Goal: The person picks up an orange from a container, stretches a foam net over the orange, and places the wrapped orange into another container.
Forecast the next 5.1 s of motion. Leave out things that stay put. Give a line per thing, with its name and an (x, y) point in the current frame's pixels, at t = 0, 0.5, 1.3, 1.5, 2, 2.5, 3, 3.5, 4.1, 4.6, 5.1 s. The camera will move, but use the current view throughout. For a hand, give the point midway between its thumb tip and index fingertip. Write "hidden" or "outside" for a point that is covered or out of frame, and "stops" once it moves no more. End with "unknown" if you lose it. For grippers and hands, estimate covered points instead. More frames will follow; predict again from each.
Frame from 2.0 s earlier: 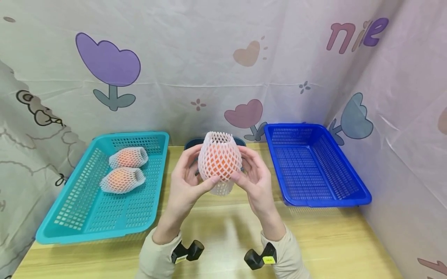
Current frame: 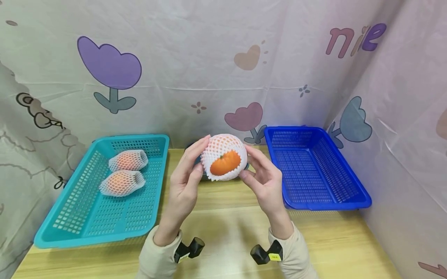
orange in white foam net: (224, 157) (223, 157) (222, 162) (221, 162) (224, 164) (227, 162) (229, 161) (228, 163) (223, 166) (227, 183) (214, 178)
left hand: (201, 154) (210, 159) (214, 167) (213, 167) (213, 177) (213, 169) (219, 172) (217, 167) (217, 166) (228, 188) (209, 176)
right hand: (238, 160) (237, 160) (233, 166) (233, 168) (236, 172) (239, 164) (242, 163) (238, 170) (244, 159) (227, 175) (215, 169)

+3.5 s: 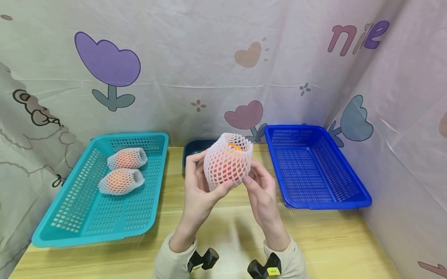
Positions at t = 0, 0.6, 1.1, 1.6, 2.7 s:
orange in white foam net: (228, 163) (223, 165) (227, 183) (214, 177) (106, 196)
left hand: (217, 167) (217, 166) (228, 187) (209, 176) (95, 189)
right hand: (238, 169) (244, 158) (227, 174) (215, 168) (106, 184)

